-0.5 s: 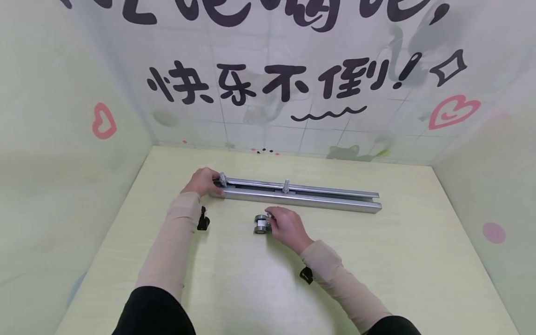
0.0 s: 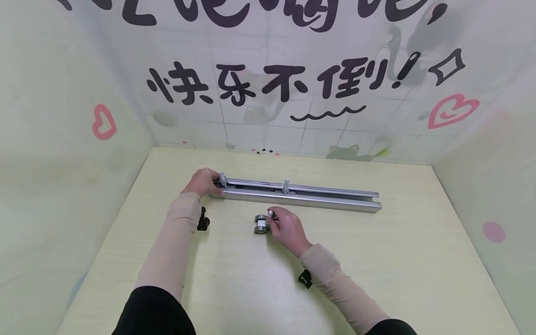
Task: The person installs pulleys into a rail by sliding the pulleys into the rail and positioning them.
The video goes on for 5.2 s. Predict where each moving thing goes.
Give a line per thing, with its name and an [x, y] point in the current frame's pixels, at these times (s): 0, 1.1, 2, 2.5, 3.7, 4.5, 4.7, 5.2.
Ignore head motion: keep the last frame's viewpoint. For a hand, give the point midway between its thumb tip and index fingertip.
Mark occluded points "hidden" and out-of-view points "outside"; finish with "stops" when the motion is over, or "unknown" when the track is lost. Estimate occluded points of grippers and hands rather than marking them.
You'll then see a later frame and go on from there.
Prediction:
metal pulley with bolt: [263, 223] [277, 223] [316, 224] [340, 222] [379, 222] [391, 217] [393, 214] [390, 207]
right hand: [260, 216] [274, 215] [315, 215] [342, 213] [383, 213] [394, 207] [395, 204] [393, 197]

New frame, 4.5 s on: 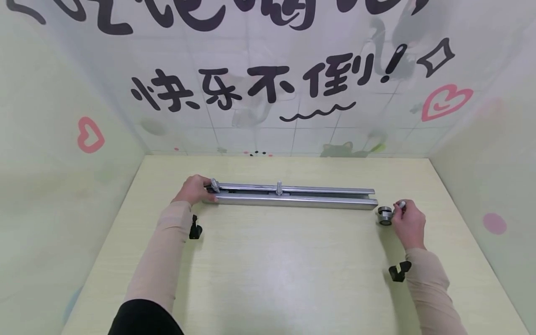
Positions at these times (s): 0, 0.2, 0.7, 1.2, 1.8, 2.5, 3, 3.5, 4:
metal pulley with bolt: [387, 215] [388, 212] [386, 204] [383, 201] [379, 200] [382, 200] [382, 200] [382, 201] [374, 197]
right hand: [389, 204] [390, 202] [388, 195] [384, 190] [378, 190] [382, 191] [380, 191] [378, 192] [370, 191]

